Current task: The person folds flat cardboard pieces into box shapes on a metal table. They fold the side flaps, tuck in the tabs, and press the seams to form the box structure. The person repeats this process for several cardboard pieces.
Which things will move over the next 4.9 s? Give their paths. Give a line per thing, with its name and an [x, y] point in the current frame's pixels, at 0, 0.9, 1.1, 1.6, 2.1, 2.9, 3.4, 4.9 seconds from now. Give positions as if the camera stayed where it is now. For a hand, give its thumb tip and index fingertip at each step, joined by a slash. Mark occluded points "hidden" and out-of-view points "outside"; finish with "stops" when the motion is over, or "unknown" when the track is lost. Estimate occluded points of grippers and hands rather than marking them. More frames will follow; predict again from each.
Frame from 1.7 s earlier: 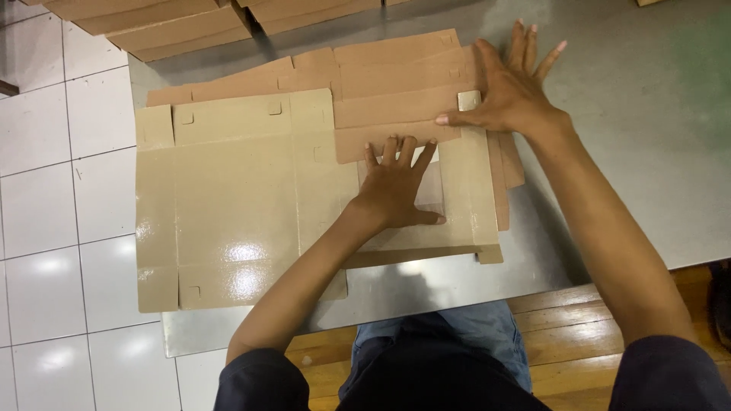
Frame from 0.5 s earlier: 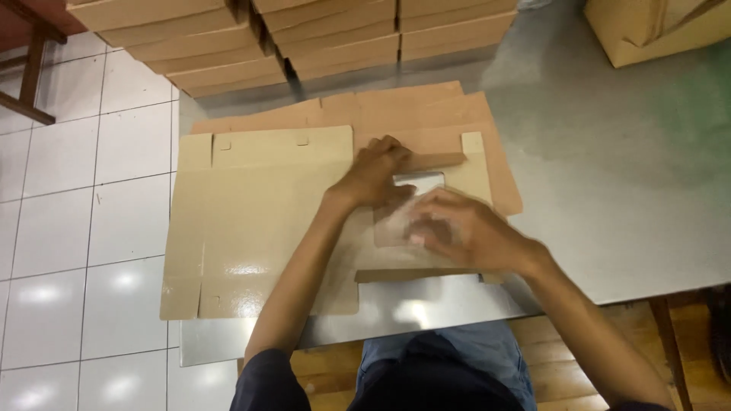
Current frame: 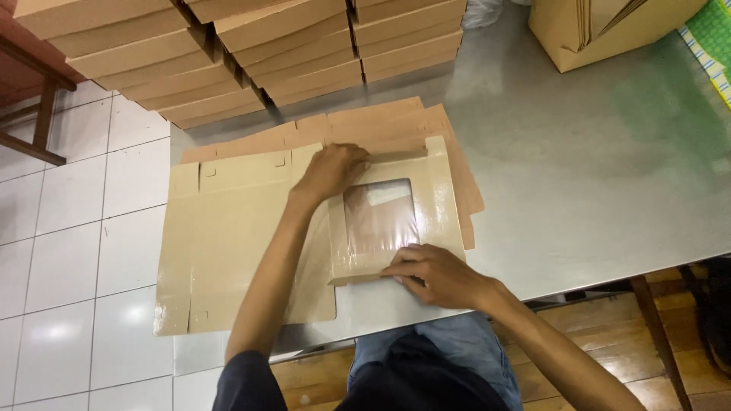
flat cardboard box blank with window: [314, 232] [289, 167] [318, 191] [330, 211] [316, 196] [318, 201] [318, 208] [318, 209]
left hand: [363, 167]/[367, 168] [376, 206]/[389, 188] [388, 240]/[396, 240] [403, 250]/[402, 248] [395, 221]/[400, 206] [402, 218]/[398, 185] [402, 211]/[397, 181] [403, 210]/[399, 178]
right hand: [398, 278]/[385, 280] [384, 169]/[383, 168] [391, 153]/[384, 129] [449, 107]/[434, 102] [429, 208]/[419, 155] [449, 213]/[432, 157] [414, 223]/[420, 144] [438, 223]/[433, 139]

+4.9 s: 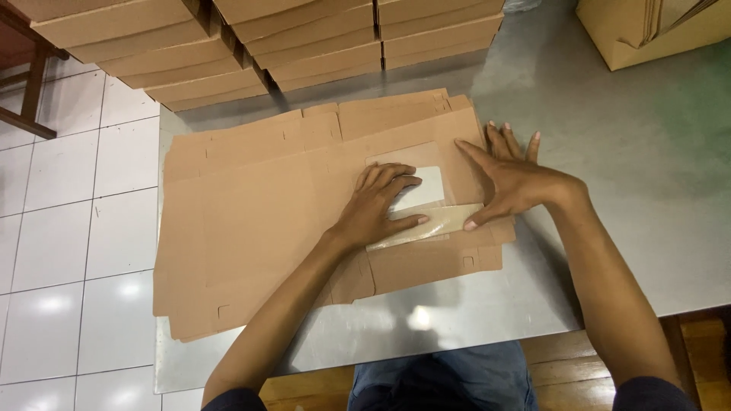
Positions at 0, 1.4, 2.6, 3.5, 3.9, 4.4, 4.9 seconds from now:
flat cardboard box blank with window: [326, 213] [325, 216] [326, 215] [326, 218] [326, 217] [327, 219] [336, 228]
left hand: [422, 221]/[419, 184] [421, 219]/[414, 184] [421, 223]/[418, 183] [422, 220]/[416, 184] [421, 223]/[418, 183] [420, 231]/[421, 219] [428, 295]/[432, 284]
right hand: [462, 239]/[460, 141] [380, 258]/[406, 162] [458, 237]/[467, 132] [390, 250]/[412, 156] [415, 246]/[437, 152] [458, 206]/[458, 143] [437, 183]/[436, 149]

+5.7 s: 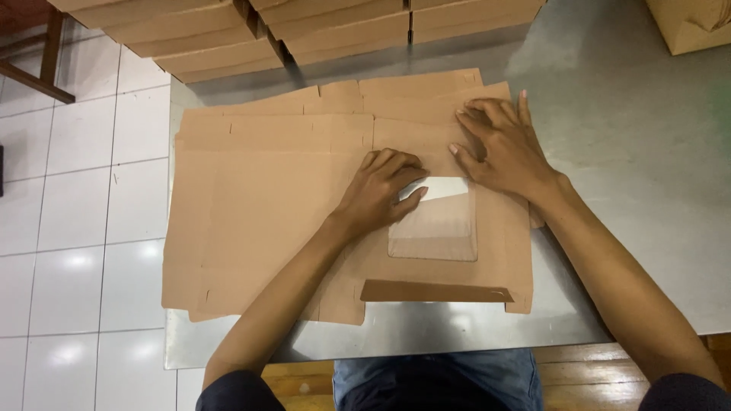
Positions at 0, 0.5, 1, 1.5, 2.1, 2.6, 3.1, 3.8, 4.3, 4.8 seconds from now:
left hand: [423, 189]/[424, 177] [405, 165]/[381, 121] [407, 169]/[381, 104] [408, 161]/[383, 110] [410, 154]/[393, 123] [462, 204]/[455, 178] [468, 223]/[449, 182] [477, 233]/[446, 182] [478, 235]/[442, 182] [474, 224]/[442, 183]
right hand: [455, 151]/[459, 120] [449, 162]/[449, 136] [446, 163]/[443, 133] [445, 161]/[440, 134] [466, 155]/[476, 149] [497, 140]/[492, 130] [492, 159]/[530, 79] [434, 164]/[467, 73] [382, 162]/[405, 80] [385, 159]/[397, 89]

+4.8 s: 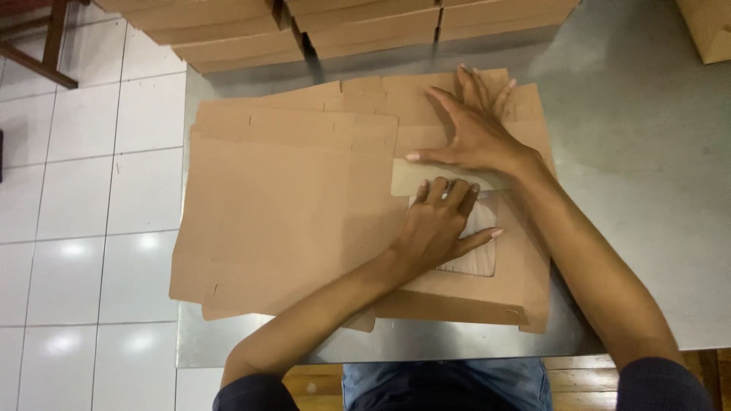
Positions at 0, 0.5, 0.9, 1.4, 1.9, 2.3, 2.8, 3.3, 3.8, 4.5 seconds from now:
flat cardboard box blank with window: [371, 217] [366, 214] [369, 212] [367, 214] [370, 215] [367, 218] [366, 218] [369, 218] [356, 214] [362, 219]
left hand: [501, 232]/[469, 187] [491, 228]/[472, 186] [496, 234]/[473, 186] [499, 234]/[468, 185] [501, 235]/[468, 186] [490, 223]/[469, 187] [481, 222]/[471, 189] [427, 194]/[429, 149] [407, 208]/[406, 134] [415, 152]/[388, 159]
right hand: [411, 161]/[424, 89] [508, 179]/[529, 105] [494, 173]/[530, 91] [443, 168]/[492, 73] [398, 167]/[437, 67] [405, 167]/[445, 77] [492, 172]/[555, 96] [453, 182]/[479, 127] [384, 171]/[402, 107] [460, 311]/[449, 289]

